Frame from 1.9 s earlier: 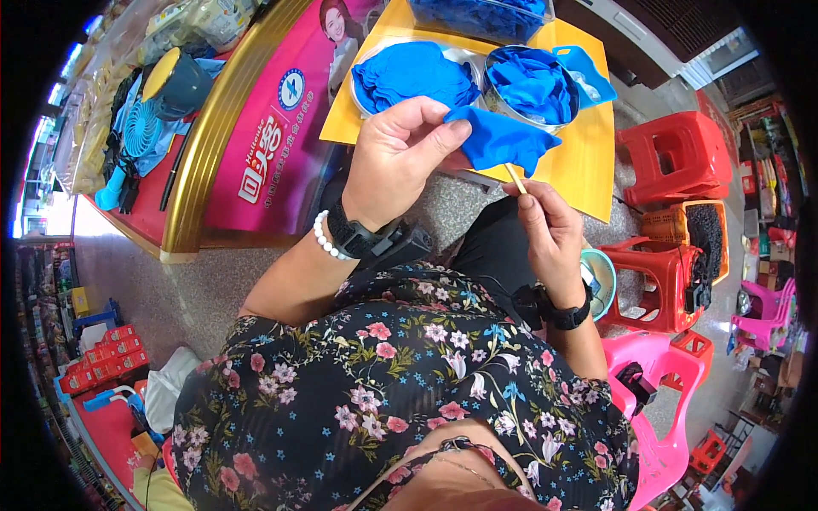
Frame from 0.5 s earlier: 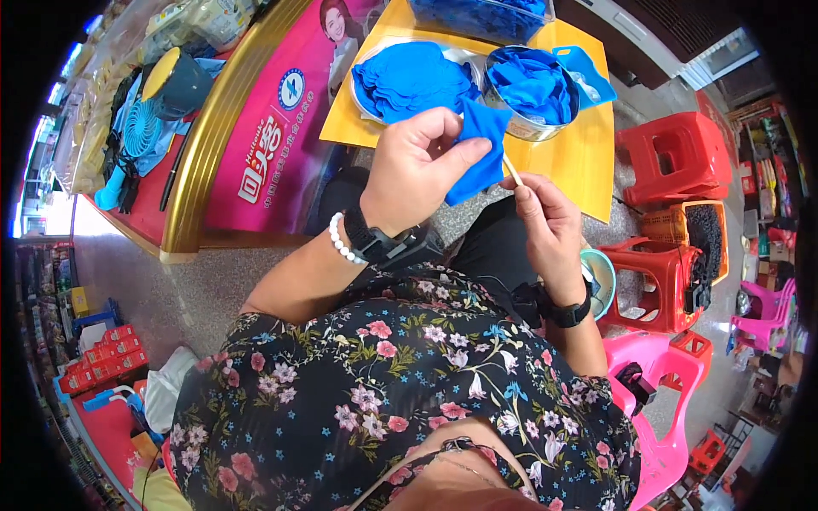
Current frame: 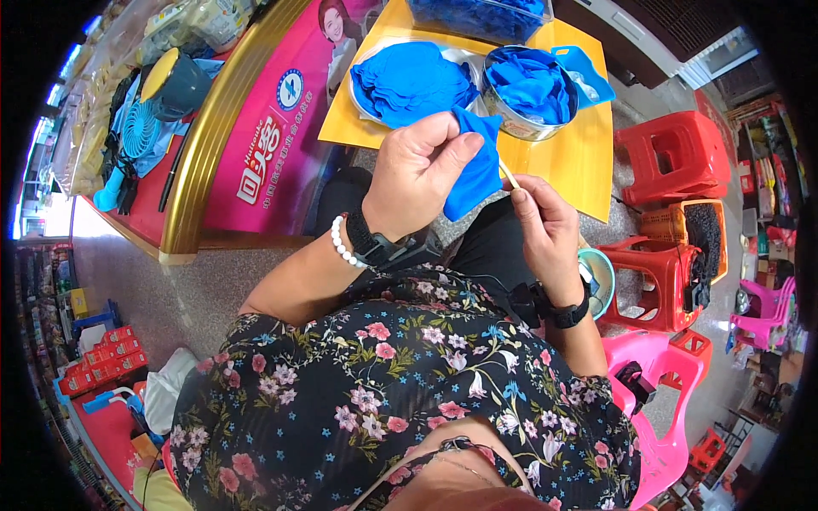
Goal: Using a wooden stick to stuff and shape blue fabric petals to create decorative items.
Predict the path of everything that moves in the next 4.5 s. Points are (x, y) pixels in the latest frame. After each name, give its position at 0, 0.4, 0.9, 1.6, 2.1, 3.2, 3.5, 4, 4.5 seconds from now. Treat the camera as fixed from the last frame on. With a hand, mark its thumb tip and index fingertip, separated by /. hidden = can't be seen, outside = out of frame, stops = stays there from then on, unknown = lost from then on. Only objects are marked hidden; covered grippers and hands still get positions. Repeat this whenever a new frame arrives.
thin wooden stick: (506, 172) (508, 182) (515, 184) hidden hidden (535, 155) (525, 159) (499, 180) (511, 179)
blue fabric petal: (477, 164) (471, 152) (485, 150) (484, 159) (491, 152) (498, 132) (489, 128) (479, 148) (475, 146)
left hand: (477, 142)/(455, 161) (452, 126)/(448, 153) (469, 119)/(465, 112) (468, 128)/(461, 126) (461, 123)/(462, 122) (469, 184)/(484, 174) (474, 145)/(468, 102) (485, 131)/(484, 124) (501, 158)/(499, 148)
right hand: (515, 192)/(505, 184) (517, 198)/(500, 192) (521, 199)/(501, 191) (515, 198)/(497, 193) (534, 193)/(521, 186) (543, 183)/(526, 180) (535, 188)/(518, 187) (516, 202)/(502, 197) (518, 201)/(500, 197)

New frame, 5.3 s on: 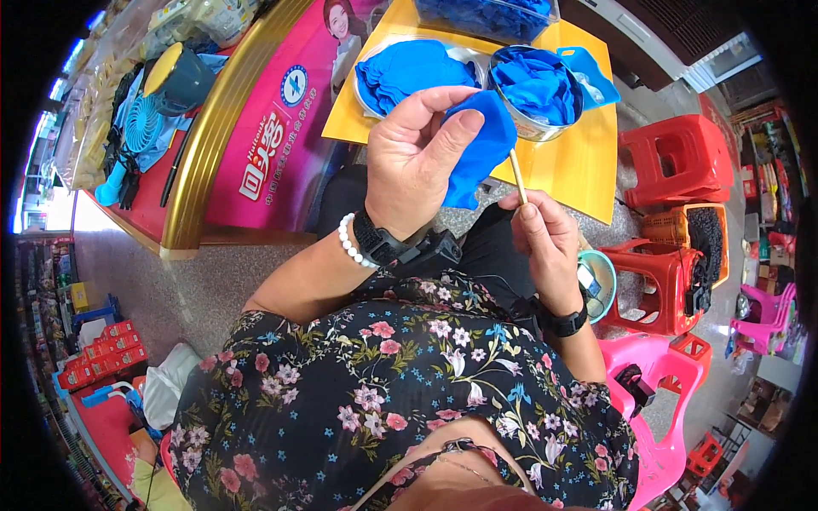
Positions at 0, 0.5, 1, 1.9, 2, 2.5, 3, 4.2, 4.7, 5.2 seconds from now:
thin wooden stick: (516, 170) (515, 170) (507, 186) (508, 187) (507, 186) (504, 187) (507, 169) (512, 198) (507, 178) (520, 198)
blue fabric petal: (483, 144) (482, 152) (483, 154) (472, 181) (469, 182) (476, 172) (479, 135) (502, 155) (482, 148) (506, 158)
left hand: (479, 118)/(478, 91) (490, 130)/(485, 124) (493, 154)/(480, 158) (491, 129)/(490, 111) (492, 138)/(495, 118) (503, 144)/(506, 131) (460, 119)/(490, 116) (487, 141)/(508, 147) (470, 120)/(491, 109) (490, 137)/(518, 138)
right hand: (524, 207)/(504, 204) (525, 200)/(507, 194) (519, 210)/(494, 214) (514, 210)/(495, 203) (514, 209)/(496, 201) (506, 204)/(489, 194) (517, 195)/(508, 184) (520, 208)/(494, 218) (516, 201)/(498, 196) (524, 211)/(498, 209)

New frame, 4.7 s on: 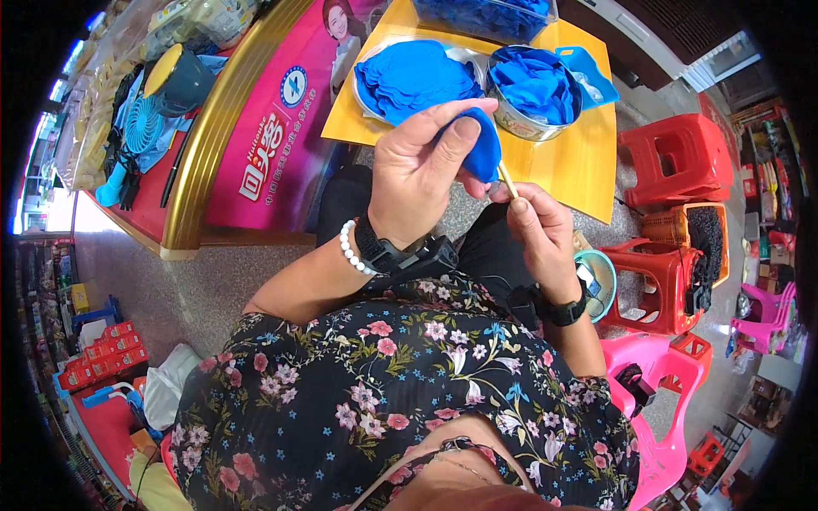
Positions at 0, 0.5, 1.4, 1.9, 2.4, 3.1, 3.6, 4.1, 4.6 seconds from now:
thin wooden stick: (506, 178) (518, 198) (508, 193) (560, 145) (574, 133) (584, 145) (563, 148) (568, 150) (570, 150)
blue fabric petal: (481, 147) (504, 157) (498, 149) (470, 123) (499, 159) (482, 144) (508, 160) stops
left hand: (468, 120)/(489, 108) (487, 136)/(516, 137) (487, 126)/(511, 131) (463, 122)/(464, 118) (492, 145)/(489, 144) (461, 128)/(463, 123) (474, 147)/(476, 100) (486, 169)/(496, 131) (466, 134)/(479, 112)
right hand: (515, 201)/(496, 196) (523, 210)/(497, 209) (515, 200)/(490, 204) (540, 196)/(535, 189) (549, 151)/(540, 151) (561, 149)/(548, 147) (535, 157)/(526, 160) (528, 162)/(524, 157) (531, 163)/(529, 160)

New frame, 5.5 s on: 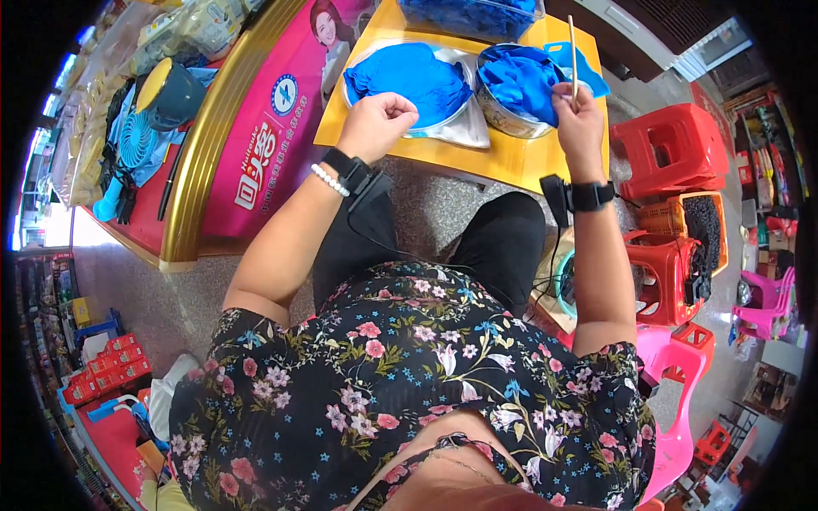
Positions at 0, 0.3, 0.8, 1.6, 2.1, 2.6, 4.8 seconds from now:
thin wooden stick: (574, 70) (525, 62) (542, 61) (514, 135) (529, 137) (534, 113) (502, 144)
blue fabric petal: hidden hidden (394, 65) (394, 67) (396, 82) (471, 162) (472, 148)
left hand: (413, 116)/(411, 115) (396, 108)/(394, 90) (404, 90)/(390, 70) (376, 78)/(367, 65) (389, 76)/(391, 52) (453, 162)/(467, 110) (453, 157)/(460, 148)
right hand: (554, 92)/(553, 89) (533, 95)/(531, 89) (539, 86)/(541, 86) (528, 166)/(531, 162) (508, 155)/(503, 159) (512, 134)/(495, 123) (461, 181)/(483, 178)

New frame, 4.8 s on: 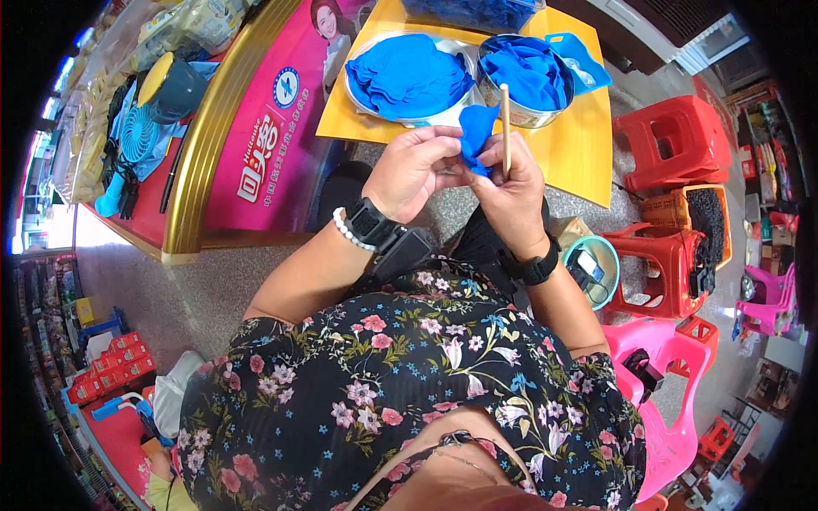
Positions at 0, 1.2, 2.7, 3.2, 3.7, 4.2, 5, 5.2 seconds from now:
thin wooden stick: (506, 132) (524, 124) (508, 108) (540, 116) (557, 125) (550, 119) (553, 122) (540, 122)
blue fabric petal: (477, 135) (462, 148) (466, 172) (483, 165) (496, 164) (498, 170) (475, 156) (476, 159)
left hand: (458, 144)/(465, 136) (458, 137)/(463, 114) (461, 147)/(475, 139) (471, 140)/(491, 135) (474, 142)/(489, 131) (477, 147)/(489, 149) (469, 152)/(452, 153) (467, 154)/(450, 153)
right hand: (466, 169)/(488, 165) (471, 160)/(469, 150) (478, 150)/(484, 151) (497, 137)/(496, 132) (515, 145)/(503, 144) (501, 145)/(498, 140) (499, 155)/(505, 153) (508, 148)/(505, 152)

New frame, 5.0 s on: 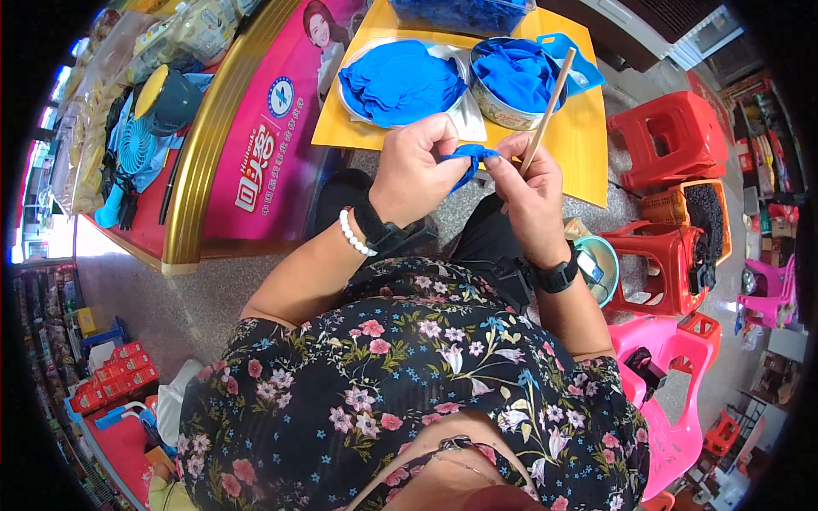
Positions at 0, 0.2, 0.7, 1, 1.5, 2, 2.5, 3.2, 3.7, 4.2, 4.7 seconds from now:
thin wooden stick: (544, 124) (532, 125) (518, 127) (522, 131) (547, 124) (540, 126) (499, 127) (538, 124) (542, 112) (528, 120) (522, 119)
blue fabric petal: (468, 161) (469, 164) (473, 174) (464, 186) (476, 161) (472, 149) (454, 134) (468, 159) (474, 152) (456, 158) (457, 150)
left hand: (462, 158)/(445, 159) (459, 160)/(442, 159) (464, 168)/(460, 160) (466, 177)/(462, 171) (453, 165)/(467, 162) (456, 139)/(446, 138) (451, 116)/(441, 109) (447, 149)/(449, 143) (466, 150)/(480, 145) (449, 142)/(473, 140) (446, 135)/(468, 131)
right hand: (491, 160)/(498, 157) (500, 153)/(497, 156) (489, 152)/(487, 165) (489, 171)/(491, 173) (513, 145)/(511, 150) (497, 155)/(494, 161) (461, 171)/(469, 174) (505, 138)/(503, 148) (494, 146)/(502, 147) (499, 141)/(486, 149) (483, 152)/(483, 163)

